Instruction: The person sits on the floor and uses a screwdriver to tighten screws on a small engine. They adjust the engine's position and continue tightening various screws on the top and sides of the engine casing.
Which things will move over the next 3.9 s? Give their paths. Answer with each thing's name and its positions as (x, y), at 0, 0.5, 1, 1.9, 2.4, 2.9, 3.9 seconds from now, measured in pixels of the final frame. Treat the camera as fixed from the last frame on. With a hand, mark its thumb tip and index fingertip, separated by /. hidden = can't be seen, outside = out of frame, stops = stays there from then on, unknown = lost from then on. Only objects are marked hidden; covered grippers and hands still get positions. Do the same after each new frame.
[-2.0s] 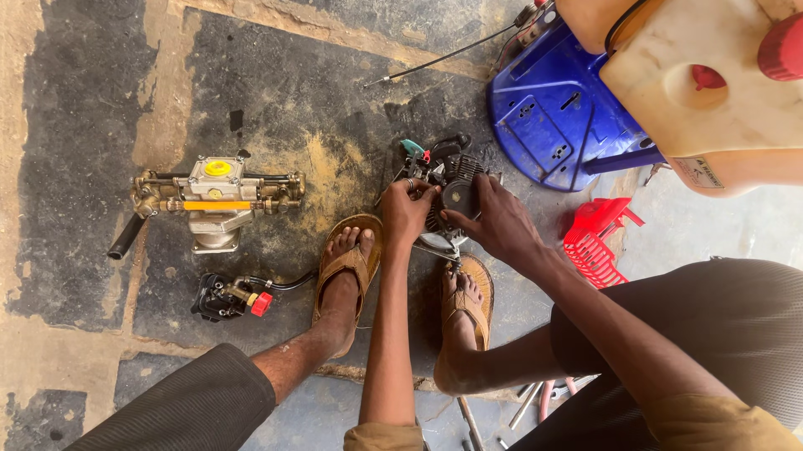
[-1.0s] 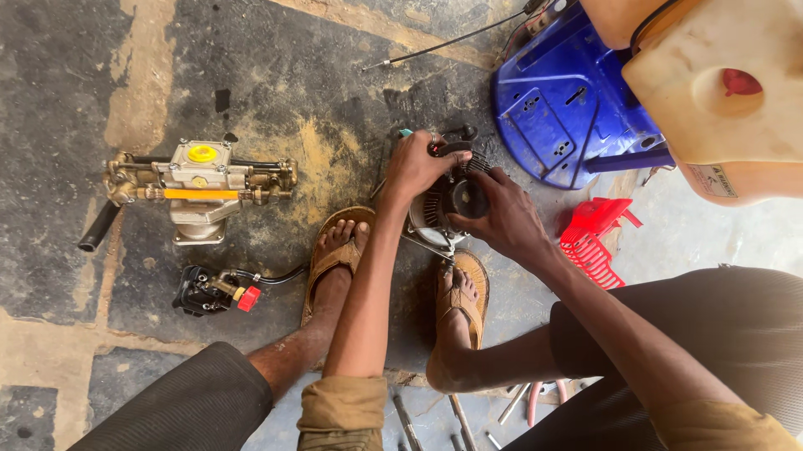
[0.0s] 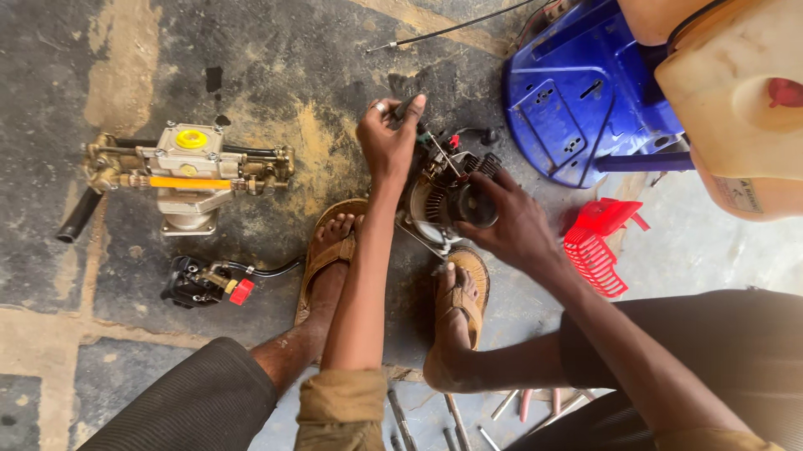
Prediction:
small engine: (452, 200) (466, 209) (463, 208) (446, 210) stops
black starter cord handle: (403, 111) (425, 158) (448, 135) (417, 149) (402, 146) (400, 142) (347, 114)
left hand: (420, 98)/(411, 116) (441, 161)/(428, 162) (465, 140)/(455, 142) (438, 140)/(430, 152) (418, 131)/(415, 148) (413, 130)/(411, 145) (342, 92)/(348, 110)
right hand: (460, 228)/(473, 172) (479, 236)/(463, 195) (474, 234)/(467, 185) (454, 231)/(471, 176) (453, 241)/(455, 191) (454, 242)/(462, 195) (461, 247)/(460, 197)

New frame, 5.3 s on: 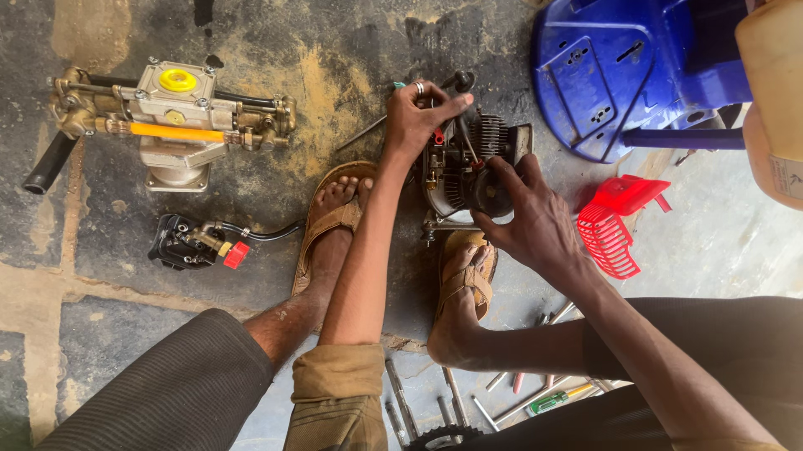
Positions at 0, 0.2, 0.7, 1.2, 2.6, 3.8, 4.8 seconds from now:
small engine: (474, 170) (477, 173) (494, 164) (508, 170) (490, 157) (485, 158) (485, 163)
black starter cord handle: (449, 95) (467, 121) stops
left hand: (462, 95)/(446, 104) (446, 90)/(434, 108) (447, 107)/(437, 123) (390, 79)/(395, 79) (468, 151)/(450, 152) (477, 159)/(473, 151) (474, 167)/(479, 153)
right hand: (480, 218)/(495, 158) (479, 215)/(497, 152) (518, 174)/(507, 143) (578, 132)/(565, 112) (540, 156)/(531, 133) (518, 179)/(515, 168) (507, 221)/(499, 207)

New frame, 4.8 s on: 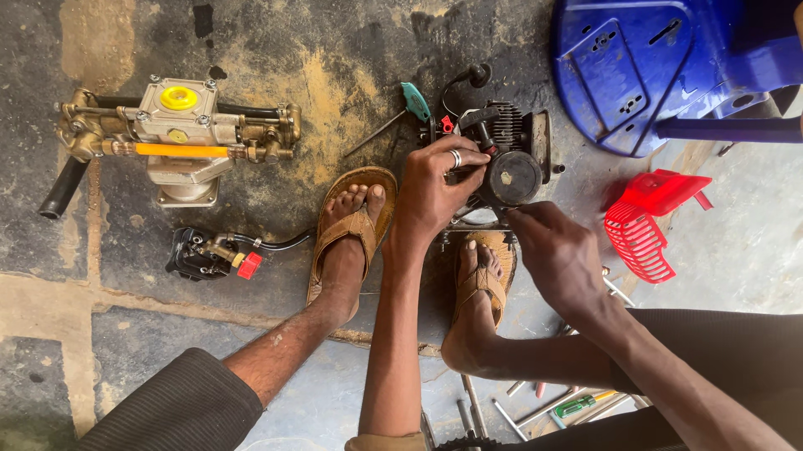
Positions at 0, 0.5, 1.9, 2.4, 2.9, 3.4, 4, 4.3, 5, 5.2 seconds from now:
teal T-handle screwdriver: (409, 108) (409, 108) (409, 108) (392, 123) (504, 28) (526, 96) (513, 97) (528, 96) (524, 114) (521, 117)
left hand: (483, 170)/(488, 155) (485, 167)/(492, 152) (482, 164)/(483, 152) (469, 163)/(468, 148) (469, 161)/(471, 151) (471, 165)/(472, 149) (469, 166)/(474, 151) (469, 164)/(473, 152) (475, 166)/(472, 153) (476, 167)/(473, 155)
right hand: (520, 226)/(511, 211) (509, 216)/(518, 211) (498, 140)/(510, 129) (409, 90)/(400, 59) (492, 54)/(473, 11) (521, 106)/(501, 69) (515, 103)/(488, 71) (509, 123)/(498, 66) (504, 160)/(490, 104) (492, 158)/(524, 120)

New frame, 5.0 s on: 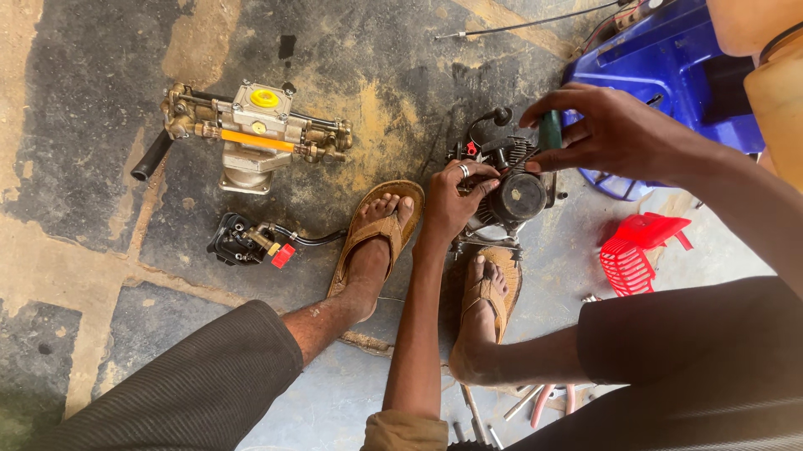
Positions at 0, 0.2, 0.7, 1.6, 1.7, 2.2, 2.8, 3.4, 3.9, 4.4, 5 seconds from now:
teal T-handle screwdriver: (548, 135) (544, 140) (556, 147) (549, 149) (546, 142) (552, 142) (553, 152) (555, 157) (553, 164) (546, 146) (560, 129)
left hand: (497, 184)/(496, 173) (499, 185)/(497, 175) (514, 177)/(513, 164) (513, 180)/(511, 168) (515, 177)/(514, 164) (513, 179)/(512, 168) (515, 179)/(513, 166) (521, 194)/(506, 170) (520, 192)/(504, 178) stops
right hand: (532, 167)/(521, 127) (521, 166)/(545, 143) (539, 104)/(526, 102) (562, 138)/(603, 144) (551, 132)/(585, 131) (557, 126)/(548, 106) (545, 156)/(555, 122) (554, 187)/(524, 134) (548, 177)/(526, 144) (540, 167)/(535, 125) (541, 147)/(553, 123)

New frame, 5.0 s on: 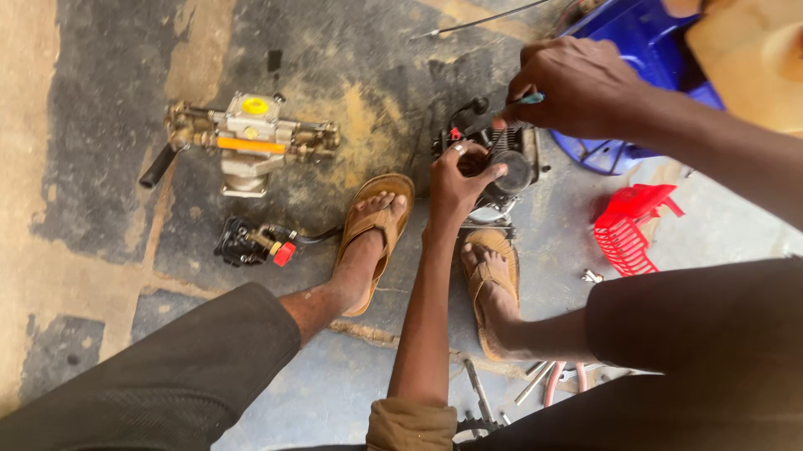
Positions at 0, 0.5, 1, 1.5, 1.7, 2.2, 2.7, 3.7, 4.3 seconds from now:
small engine: (493, 167) (495, 170) (496, 168) (502, 174) (498, 174) (505, 180) stops
teal T-handle screwdriver: (524, 103) (513, 106) (508, 103) (526, 131) (534, 132) (555, 99) (571, 144) (574, 180) (592, 141)
left hand: (502, 169)/(487, 161) (501, 167)/(485, 157) (494, 163)/(478, 156) (503, 168)/(492, 158) (500, 167)/(486, 156) (504, 168)/(502, 145) (519, 170)/(515, 153) (518, 179)/(510, 161) (518, 179)/(510, 162)
right hand: (510, 122)/(520, 100) (492, 123)/(502, 106) (485, 124)/(496, 102) (526, 154)/(510, 119) (533, 163)/(523, 121) (550, 101)/(545, 90) (599, 160)/(555, 121) (596, 198)/(584, 161) (609, 158)/(603, 132)

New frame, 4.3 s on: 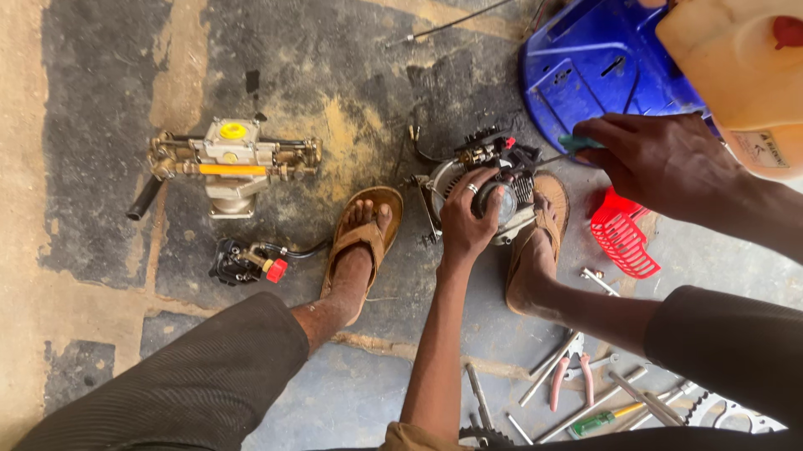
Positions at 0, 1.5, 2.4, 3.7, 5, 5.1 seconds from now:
teal T-handle screwdriver: (568, 148) (563, 174) (562, 184) (575, 156) (560, 190) (551, 196)
right hand: (587, 165)/(579, 138) (556, 169)/(549, 150) (562, 165)/(552, 154) (581, 203)/(562, 179) (585, 215)/(558, 177) (585, 215)/(557, 174)

